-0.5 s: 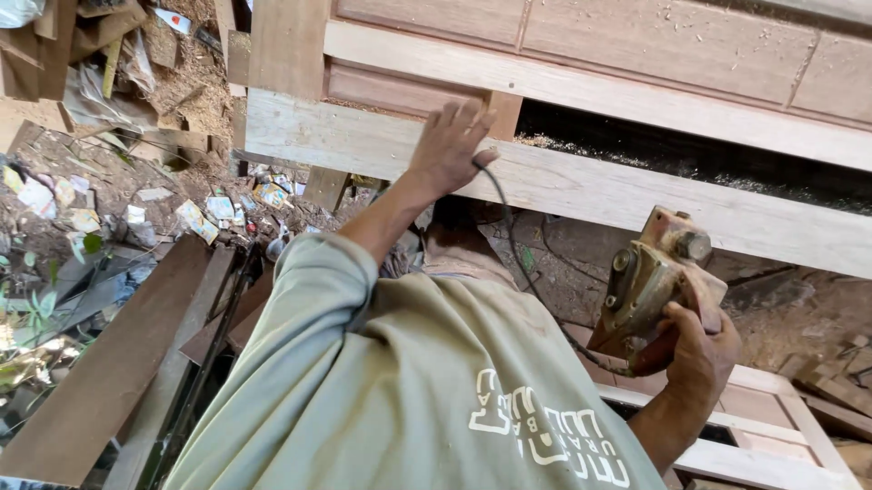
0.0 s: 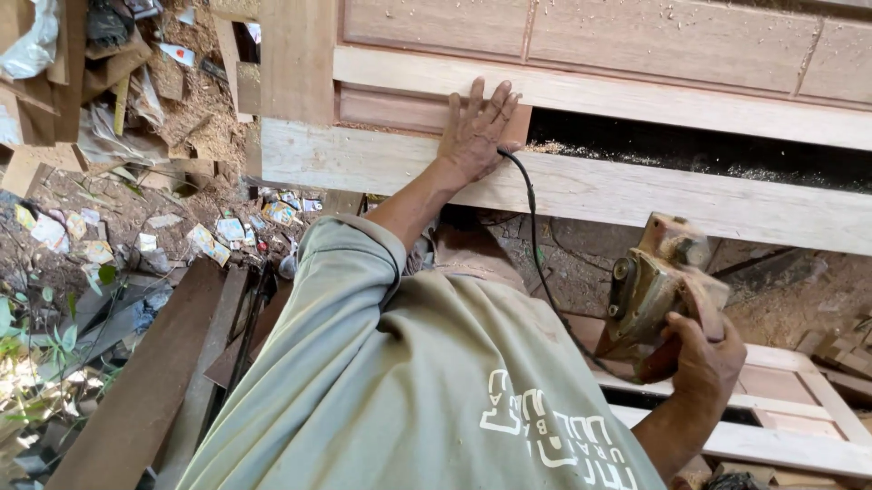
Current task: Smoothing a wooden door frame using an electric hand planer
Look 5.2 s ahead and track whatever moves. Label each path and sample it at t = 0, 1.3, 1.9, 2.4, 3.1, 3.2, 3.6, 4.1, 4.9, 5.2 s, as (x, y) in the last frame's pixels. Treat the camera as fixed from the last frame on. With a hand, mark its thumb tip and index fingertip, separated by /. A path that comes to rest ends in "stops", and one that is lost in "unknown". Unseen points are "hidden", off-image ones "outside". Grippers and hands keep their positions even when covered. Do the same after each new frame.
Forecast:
electric hand planer: (661, 297) (684, 120) (578, 93) (488, 86) (414, 76) (445, 77) (711, 164) (589, 225) (506, 190) (512, 146)
black power cord: (535, 252) (631, 241) (646, 219) (605, 195) (510, 243) (516, 236) (453, 285) (364, 257) (338, 234) (342, 233)
left hand: (519, 148)/(513, 94) (557, 231)/(535, 192) (561, 228)/(539, 188) (540, 228)/(517, 201) (451, 248)/(439, 218) (421, 259)/(413, 223) (407, 256)/(409, 216) (309, 185)/(335, 161) (289, 132)/(310, 128) (289, 128)/(312, 127)
right hand: (674, 314)/(695, 304) (730, 141)/(722, 115) (617, 117)/(617, 98) (527, 103)/(531, 86) (398, 69)/(407, 73) (460, 70)/(472, 54) (733, 177)/(741, 159) (592, 245)/(612, 238) (500, 207)/(514, 215) (509, 155)/(522, 153)

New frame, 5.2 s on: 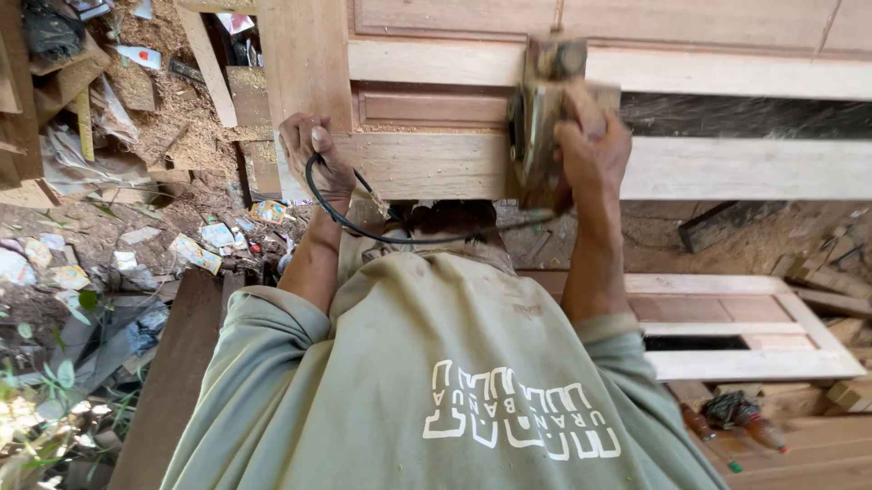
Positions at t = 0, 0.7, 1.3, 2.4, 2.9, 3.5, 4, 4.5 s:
electric hand planer: (559, 122) (587, 226) (561, 177) (607, 281) (589, 328) (592, 299) (568, 323) (611, 327)
black power cord: (381, 238) (382, 230) (364, 229) (372, 200) (401, 207) (466, 221) (525, 275) (576, 265)
wooden panel door: (627, 75) (627, 75) (627, 75) (673, 59) (697, 42) (638, 52) (688, 68) (715, 89)
left hand: (313, 131)/(329, 123) (326, 136)/(337, 128) (327, 135)/(339, 131) (362, 190)/(342, 135) (272, 110)/(274, 94) (283, 115)/(295, 128) (283, 132)/(270, 166) (360, 186)/(338, 207)
right hand: (557, 134)/(568, 129) (581, 247)/(596, 247) (559, 197)/(574, 199) (614, 290)/(612, 282) (605, 327)/(601, 324) (598, 315)/(600, 303) (588, 316)/(587, 314) (630, 315)/(627, 319)

